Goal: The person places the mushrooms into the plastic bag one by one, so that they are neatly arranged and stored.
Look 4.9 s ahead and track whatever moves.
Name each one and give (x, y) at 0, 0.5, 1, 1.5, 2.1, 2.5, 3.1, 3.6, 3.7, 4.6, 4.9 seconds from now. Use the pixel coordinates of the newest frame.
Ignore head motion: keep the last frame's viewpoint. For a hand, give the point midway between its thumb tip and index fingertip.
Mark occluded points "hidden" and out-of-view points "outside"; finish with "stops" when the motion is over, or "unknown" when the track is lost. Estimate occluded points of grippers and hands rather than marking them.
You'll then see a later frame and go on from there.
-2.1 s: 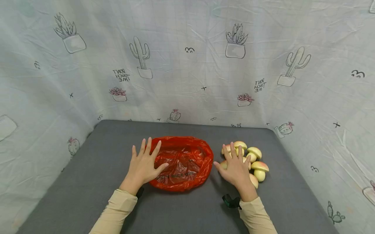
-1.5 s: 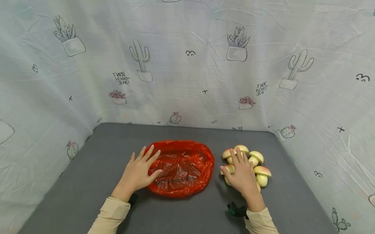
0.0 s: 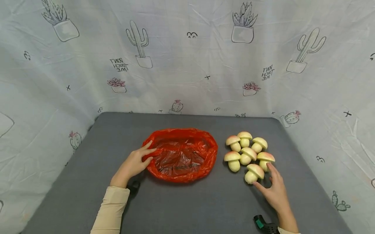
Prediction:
cream mushroom with pink-tinted cap: (253, 174) (253, 173) (254, 173) (249, 172) (224, 162) (209, 154) (188, 145) (171, 146) (170, 147) (162, 152) (161, 152)
right hand: (260, 173) (254, 175) (256, 174) (250, 172) (224, 162) (208, 154) (187, 145) (170, 145) (168, 146) (159, 151) (158, 152)

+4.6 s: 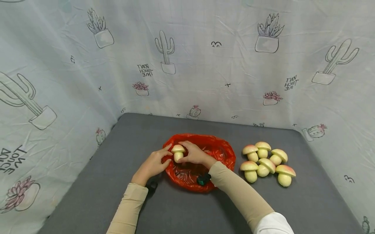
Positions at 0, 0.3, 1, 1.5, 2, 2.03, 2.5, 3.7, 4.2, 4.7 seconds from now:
right hand: (175, 152) (175, 153) (180, 151) (189, 149) (206, 149) (208, 150) (228, 155) (290, 169) (286, 172) (287, 175)

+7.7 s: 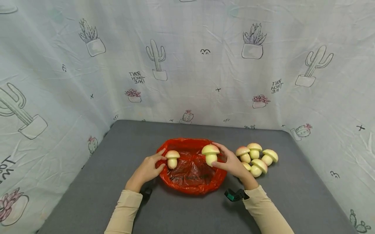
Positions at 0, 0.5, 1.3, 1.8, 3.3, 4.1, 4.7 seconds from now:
cream mushroom with pink-tinted cap: (211, 154) (199, 152) (190, 153) (187, 155) stops
right hand: (211, 153) (199, 151) (189, 152) (185, 154) (188, 154) (202, 150) (223, 150)

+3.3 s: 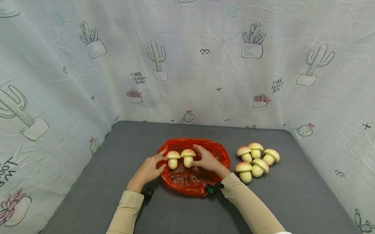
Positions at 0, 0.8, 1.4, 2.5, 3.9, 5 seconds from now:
right hand: (189, 154) (203, 150) (224, 150) (266, 165) (262, 169) (267, 170)

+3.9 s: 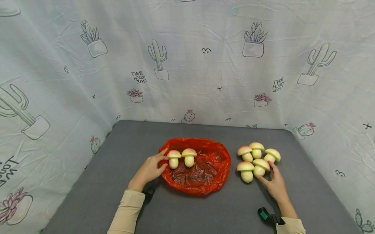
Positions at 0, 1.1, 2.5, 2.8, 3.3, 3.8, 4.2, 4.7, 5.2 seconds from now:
cream mushroom with pink-tinted cap: (260, 167) (265, 168) (261, 162) (252, 158) (232, 154) (216, 151) (208, 152) (205, 153) (204, 156)
right hand: (263, 169) (268, 170) (264, 164) (255, 160) (236, 156) (219, 153) (209, 153) (205, 153) (203, 156)

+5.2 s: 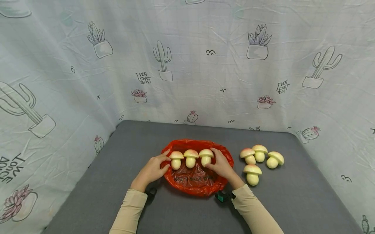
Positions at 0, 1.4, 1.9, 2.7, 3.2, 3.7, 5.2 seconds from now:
cream mushroom with pink-tinted cap: (253, 174) (253, 174) (253, 174) (253, 174) (253, 174) (252, 174) (225, 156)
right hand: (206, 157) (231, 159) (253, 166) (253, 173) (253, 174) (252, 174) (224, 155)

